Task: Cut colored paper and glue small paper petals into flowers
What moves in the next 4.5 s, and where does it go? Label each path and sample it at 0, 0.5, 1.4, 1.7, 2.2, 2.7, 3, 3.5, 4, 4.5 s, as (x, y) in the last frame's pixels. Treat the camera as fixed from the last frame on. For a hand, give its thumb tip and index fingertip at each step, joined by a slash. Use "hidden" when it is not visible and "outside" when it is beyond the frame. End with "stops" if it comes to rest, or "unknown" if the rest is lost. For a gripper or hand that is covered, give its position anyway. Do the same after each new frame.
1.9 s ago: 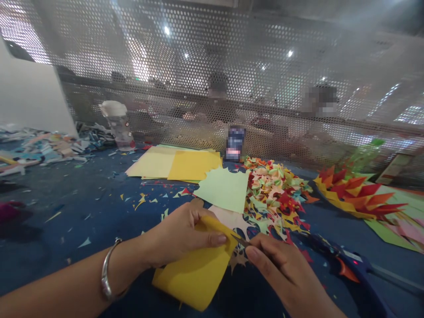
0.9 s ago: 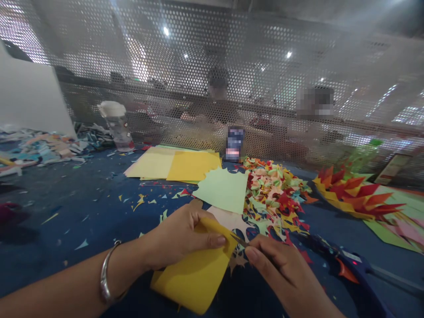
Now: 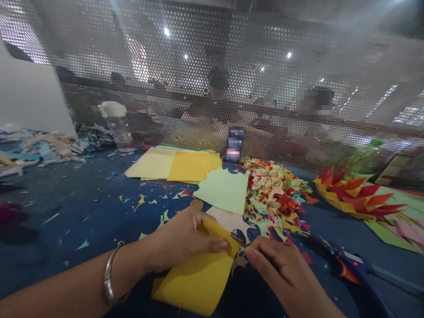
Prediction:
yellow paper sheet: (198, 273) (197, 274) (199, 276) (199, 278) (198, 283) (198, 286) (198, 287) (198, 289) (203, 285) (203, 287)
left hand: (232, 248)/(227, 248) (232, 250)/(228, 250) (234, 247)/(234, 256) (234, 250)/(234, 256) (233, 255)/(234, 259) (235, 258)/(232, 264) (234, 260)/(230, 266) (235, 259)/(235, 264) stops

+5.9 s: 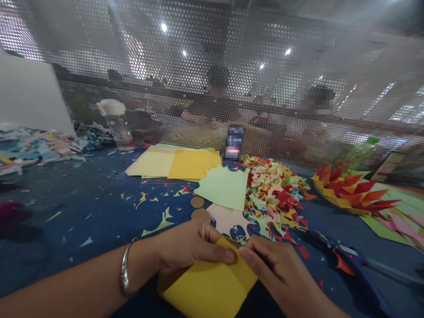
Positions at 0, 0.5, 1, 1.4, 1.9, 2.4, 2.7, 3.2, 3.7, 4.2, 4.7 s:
yellow paper sheet: (208, 283) (207, 283) (205, 282) (177, 225) (183, 236) stops
dark-handled scissors: (240, 248) (239, 248) (239, 248) (254, 231) (258, 236) (259, 242) (260, 243) (260, 244) (262, 247) (268, 280) hidden
thin yellow paper strip: hidden hidden hidden hidden hidden hidden hidden hidden (243, 237) (254, 257) (253, 260)
left hand: (236, 257)/(237, 267) (236, 262)/(237, 269) (233, 260)/(233, 268) (195, 194)/(191, 201) (227, 242)/(231, 245) (248, 266)/(241, 264) (247, 263)/(236, 258) (247, 250)/(240, 252) (249, 248)/(241, 249) (258, 264)/(253, 265) (261, 276)/(254, 274)
right hand: (243, 249)/(252, 271) (242, 252)/(256, 274) (242, 246)/(257, 270) (252, 233)/(271, 252) (254, 239)/(257, 240) (256, 245)/(257, 243) (259, 247)/(259, 246) (257, 248)/(261, 247) (262, 251)/(271, 255) (263, 254)/(259, 256) (260, 252)/(262, 262)

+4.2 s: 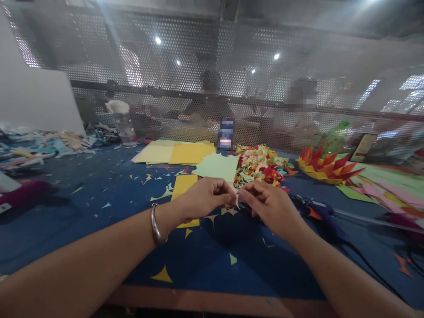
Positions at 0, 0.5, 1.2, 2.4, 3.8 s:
left hand: (238, 198)/(235, 201) (239, 205)/(236, 207) (244, 201)/(238, 206) (235, 189)/(233, 189) (238, 205)/(239, 206)
right hand: (241, 192)/(241, 198) (239, 191)/(242, 200) (241, 188)/(245, 200) (240, 196)/(237, 190) (235, 196)/(236, 192)

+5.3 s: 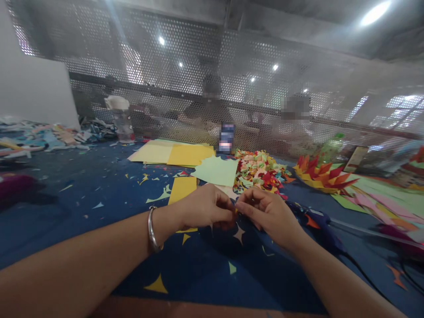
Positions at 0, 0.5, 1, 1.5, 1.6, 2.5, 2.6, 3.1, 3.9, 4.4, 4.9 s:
thin yellow paper strip: (236, 210) (232, 197) (227, 194) (231, 203) (231, 204) (231, 213) (231, 215) (231, 224) (227, 222) (233, 215) (232, 213)
thin blue quilling tool: (240, 205) (247, 191) (259, 206) (264, 207) (268, 208) (263, 222) (263, 223) (265, 228) (269, 231) stops
left hand: (236, 219)/(236, 224) (235, 196)/(231, 199) (230, 188)/(226, 190) (234, 196)/(233, 195) (234, 196)/(233, 195) (237, 195)/(233, 209) (238, 197)/(232, 210) (240, 213)/(232, 223) (240, 214)/(231, 218) (240, 214)/(236, 215) (240, 212)/(240, 204)
right hand: (237, 203)/(239, 207) (250, 190)/(251, 196) (267, 216)/(270, 220) (272, 217)/(276, 224) (276, 214)/(279, 218) (273, 228)/(270, 231) (274, 229)/(270, 232) (274, 234)/(272, 239) (278, 235)/(281, 246) (279, 233)/(285, 249) (278, 231)/(284, 246)

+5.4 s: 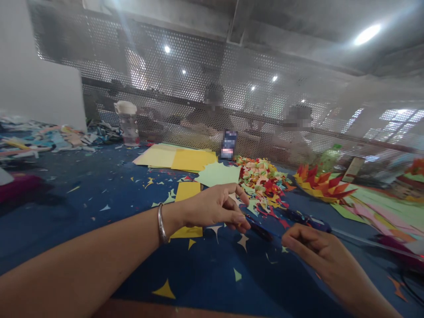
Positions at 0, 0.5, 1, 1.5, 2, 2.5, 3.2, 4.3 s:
thin yellow paper strip: (242, 220) (242, 218) (243, 223) (245, 223) (245, 227) (246, 233) (242, 234) (243, 224)
left hand: (250, 220)/(248, 207) (254, 202)/(248, 203) (252, 225)/(246, 222) (254, 225)/(250, 215) (254, 231)/(247, 220) (257, 230)/(246, 224) (252, 228)/(246, 231) (253, 226)/(247, 219)

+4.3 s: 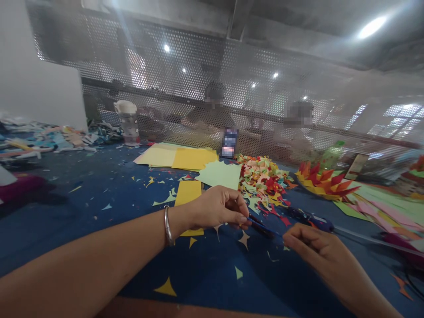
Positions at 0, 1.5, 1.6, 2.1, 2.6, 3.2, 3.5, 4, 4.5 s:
thin yellow paper strip: (244, 222) (241, 230) (240, 229) (244, 225) (245, 214) (234, 195) (235, 201) (238, 201) (238, 198)
thin blue quilling tool: (276, 233) (275, 238) (275, 238) (277, 235) (294, 220) (256, 187) (256, 194) stops
left hand: (254, 224)/(247, 217) (254, 227)/(249, 220) (253, 227)/(247, 220) (249, 228)/(246, 220) (250, 215)/(243, 205) (237, 197)/(230, 188) (239, 204)/(232, 196) (243, 205)/(234, 197) (241, 201)/(235, 192)
right hand: (283, 235)/(291, 252) (283, 242)/(290, 258) (282, 244)/(289, 258) (285, 236)/(290, 253) (292, 214)/(296, 232) (249, 183)/(255, 198) (249, 190)/(255, 204) stops

